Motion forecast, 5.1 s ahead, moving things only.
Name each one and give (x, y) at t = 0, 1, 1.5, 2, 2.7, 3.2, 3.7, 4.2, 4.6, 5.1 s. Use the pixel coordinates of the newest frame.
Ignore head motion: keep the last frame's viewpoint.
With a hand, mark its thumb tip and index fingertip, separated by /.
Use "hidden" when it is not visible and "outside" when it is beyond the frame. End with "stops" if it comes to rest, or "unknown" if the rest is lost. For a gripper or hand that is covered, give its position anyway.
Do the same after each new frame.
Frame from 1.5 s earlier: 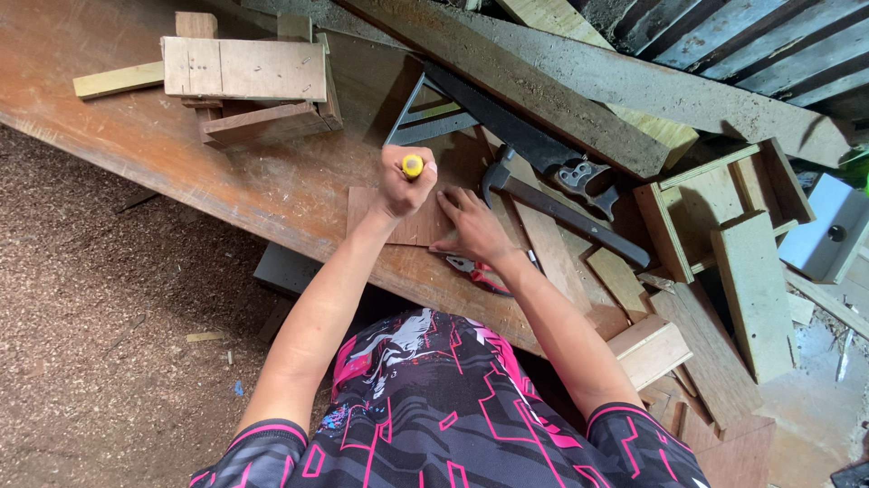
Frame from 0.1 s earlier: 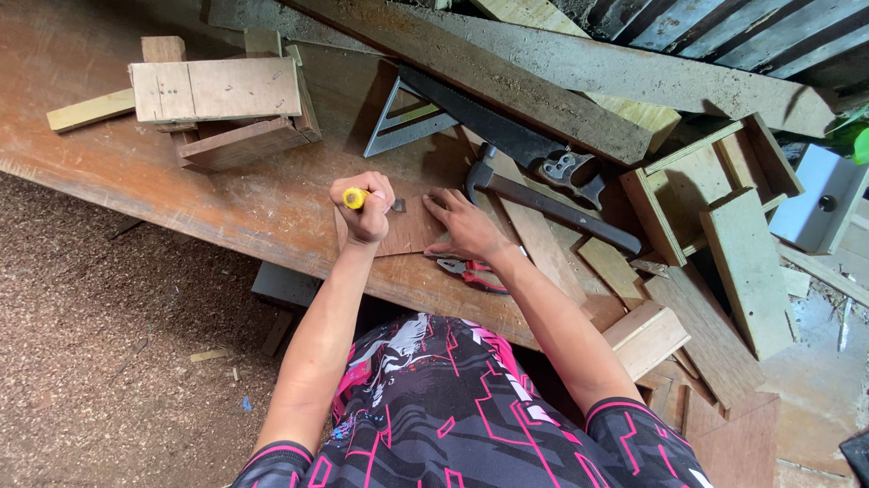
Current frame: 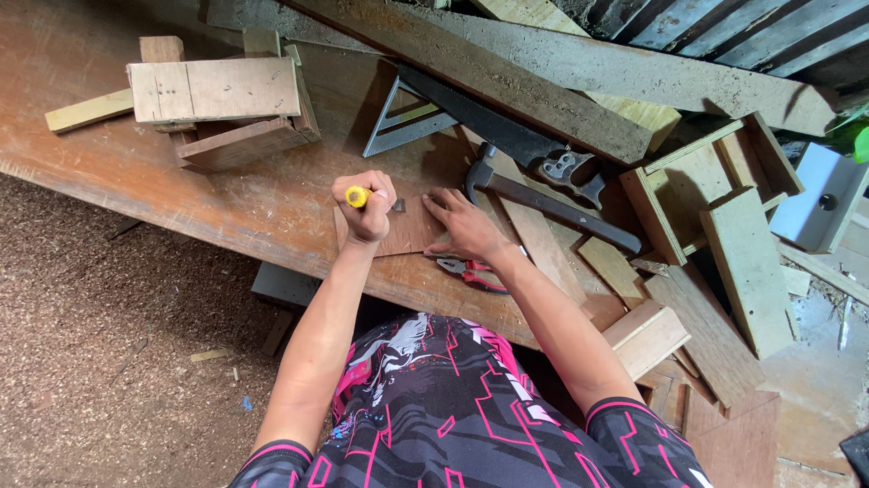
yellow-handled chisel: (368, 199) (386, 185) (398, 178) (407, 185) (409, 181) (408, 185) (409, 182) (413, 181) (416, 188) (385, 174)
claw hammer: (534, 199) (534, 199) (534, 199) (534, 199) (536, 179) (507, 197) (501, 200) (548, 172) (503, 208) (527, 186)
left hand: (383, 190)/(382, 205) (406, 176)/(403, 190) (417, 172)/(414, 185) (426, 178)/(416, 190) (427, 179)/(416, 192) (433, 177)/(426, 193) (430, 175)/(421, 192) (435, 171)/(418, 195) (438, 178)/(423, 192) (408, 159)/(396, 185)
right hand: (429, 254)/(425, 196) (429, 254)/(426, 195) (429, 254)/(426, 197) (480, 205)/(478, 179) (537, 177)/(547, 170) (515, 200)/(532, 191) (505, 204)/(529, 195) (555, 172)/(569, 170) (512, 215)/(536, 209) (535, 190)/(552, 191)

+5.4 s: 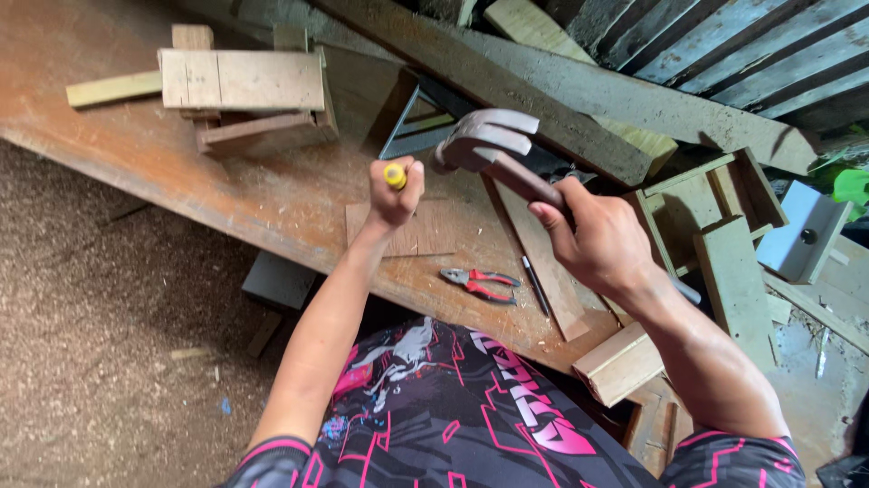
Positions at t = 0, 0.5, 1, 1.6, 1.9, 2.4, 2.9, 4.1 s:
yellow-handled chisel: (396, 179) (380, 188) (386, 192) (393, 192) (403, 188) (406, 188) (415, 187) (416, 194)
claw hammer: (540, 194) (554, 193) (545, 197) (548, 200) (553, 199) (525, 202) (514, 199) (527, 211)
left hand: (418, 165)/(408, 192) (398, 169)/(393, 196) (406, 173)/(399, 199) (415, 173)/(406, 199) (425, 174)/(413, 196) (435, 180)/(444, 176) (438, 172)/(426, 192) (443, 182)/(443, 188)
right hand: (534, 208)/(555, 201) (539, 209)/(561, 205) (533, 211)/(554, 206) (533, 215)/(558, 215) (533, 211)/(558, 208) (501, 218)/(532, 210) (508, 217)/(536, 207) (508, 224)/(535, 218)

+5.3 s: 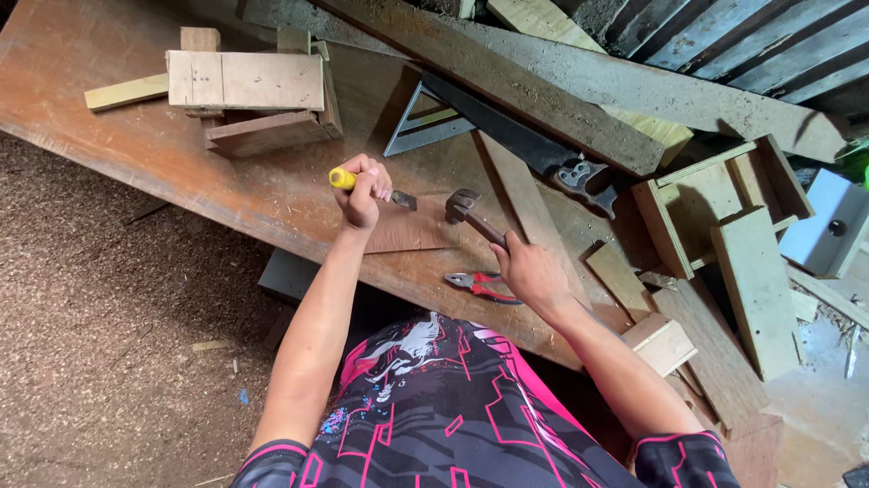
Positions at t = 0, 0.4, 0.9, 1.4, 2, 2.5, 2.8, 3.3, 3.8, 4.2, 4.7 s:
yellow-handled chisel: (367, 187) (371, 203) (373, 201) (374, 203) (372, 202) (396, 199) (405, 197) (419, 201) (422, 203) stops
claw hammer: (497, 239) (495, 239) (497, 238) (497, 239) (499, 238) (501, 237) (503, 231) (530, 201) (572, 191) (527, 202) (523, 219)
left hand: (374, 172)/(365, 191) (384, 188)/(375, 206) (388, 187)/(378, 205) (390, 187)/(380, 204) (387, 187)/(378, 204) (417, 188)/(410, 204) (428, 186)/(416, 202) (438, 193)/(430, 201) (440, 194)/(427, 205) (445, 192)/(432, 203) (449, 191)/(446, 187)
right hand: (493, 245)/(511, 248) (492, 247)/(509, 250) (495, 246)/(511, 249) (495, 246)/(512, 248) (496, 244)/(513, 248) (499, 245)/(516, 247) (499, 233)/(517, 240) (522, 220)/(544, 210) (552, 207)/(569, 193) (527, 221)/(547, 211) (525, 236)/(548, 230)

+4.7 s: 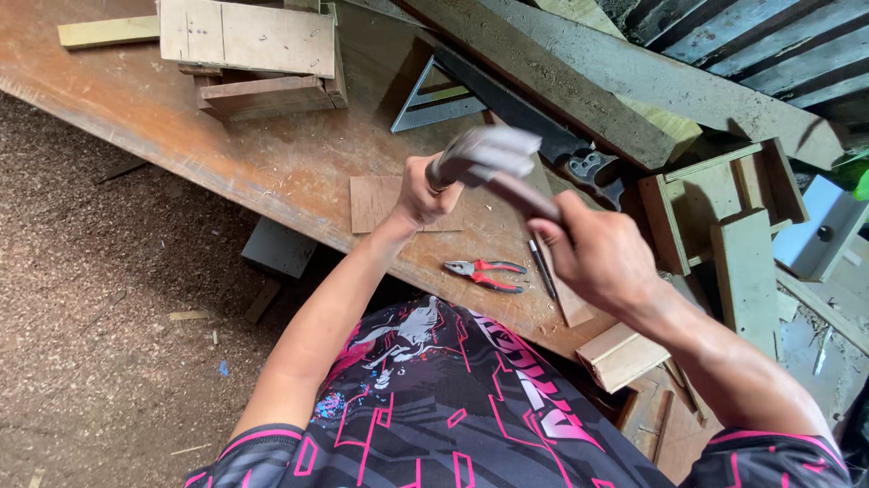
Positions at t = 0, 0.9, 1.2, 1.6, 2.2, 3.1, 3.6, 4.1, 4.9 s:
yellow-handled chisel: (434, 186) (388, 178) (352, 193) (353, 205) (361, 209) (401, 187) (414, 187) (418, 185) (422, 196)
claw hammer: (538, 206) (519, 213) (501, 235) (492, 239) (496, 240) (544, 174) (533, 188) (553, 172) (521, 218)
left hand: (460, 173)/(457, 169) (410, 169)/(401, 183) (356, 182)/(352, 192) (360, 196)/(355, 204) (372, 200)/(369, 210) (422, 181)/(414, 193) (434, 177)/(432, 184) (436, 179)/(426, 191) (444, 190)/(444, 186)
right hand: (539, 224)/(562, 219) (521, 225)/(539, 229) (499, 245)/(519, 247) (491, 248)/(507, 247) (493, 248)/(509, 248) (535, 192)/(556, 184) (526, 207)/(555, 195) (549, 199)/(575, 194) (508, 228)/(535, 219)

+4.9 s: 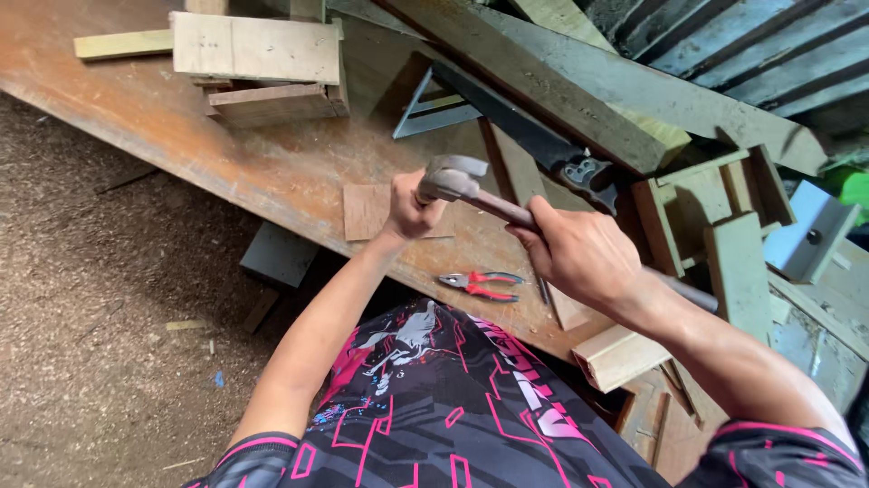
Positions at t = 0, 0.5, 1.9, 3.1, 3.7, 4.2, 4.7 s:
yellow-handled chisel: (424, 198) (430, 191) (377, 193) (416, 180) (427, 180) (429, 182) (417, 179)
claw hammer: (521, 217) (514, 207) (489, 234) (562, 170) (587, 158) (588, 157) (571, 183)
left hand: (445, 192)/(445, 188) (447, 190)/(439, 195) (396, 182)/(389, 195) (436, 172)/(425, 182) (442, 167)/(428, 178) (444, 172)/(429, 182) (437, 170)/(427, 178)
right hand: (509, 226)/(535, 218) (505, 225)/(531, 217) (489, 245)/(507, 246) (550, 185)/(564, 190) (558, 178)/(577, 175) (557, 186)/(573, 183) (539, 199)/(556, 195)

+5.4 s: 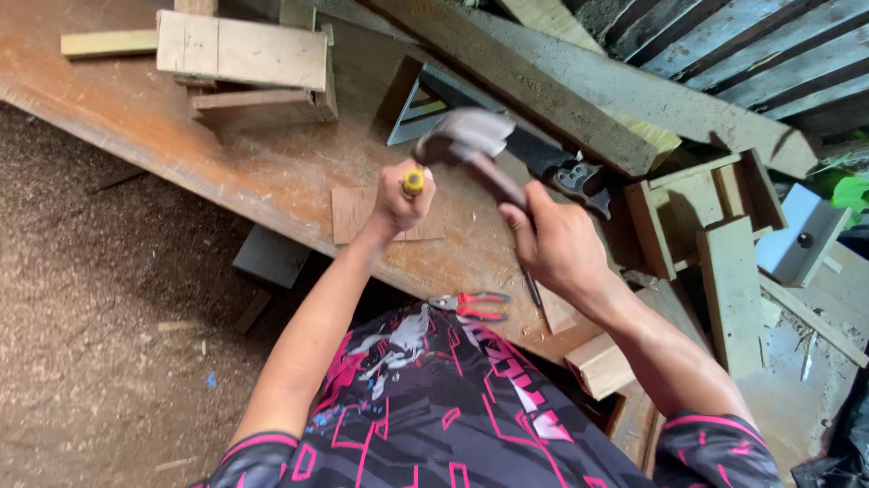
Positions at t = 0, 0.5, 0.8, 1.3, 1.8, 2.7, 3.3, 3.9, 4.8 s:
yellow-handled chisel: (413, 182) (367, 181) (359, 190) (369, 185) (372, 194) (402, 164) (417, 161) stops
claw hammer: (506, 190) (476, 234) (478, 229) (479, 233) (480, 232) (494, 167) (504, 161) (523, 147) (504, 175)
left hand: (429, 172)/(421, 180) (384, 167)/(374, 183) (376, 176)/(367, 192) (388, 169)/(377, 184) (397, 183)/(386, 192) (423, 150)/(419, 162) (434, 146)/(426, 159) (433, 150)/(418, 166) (438, 144)/(439, 145)
right hand: (506, 208)/(529, 209) (474, 243)/(491, 245) (477, 240)/(492, 242) (478, 242)/(494, 243) (479, 240)/(495, 242) (491, 177)/(517, 166) (503, 176)/(528, 163) (521, 175)/(540, 166) (500, 190)/(527, 185)

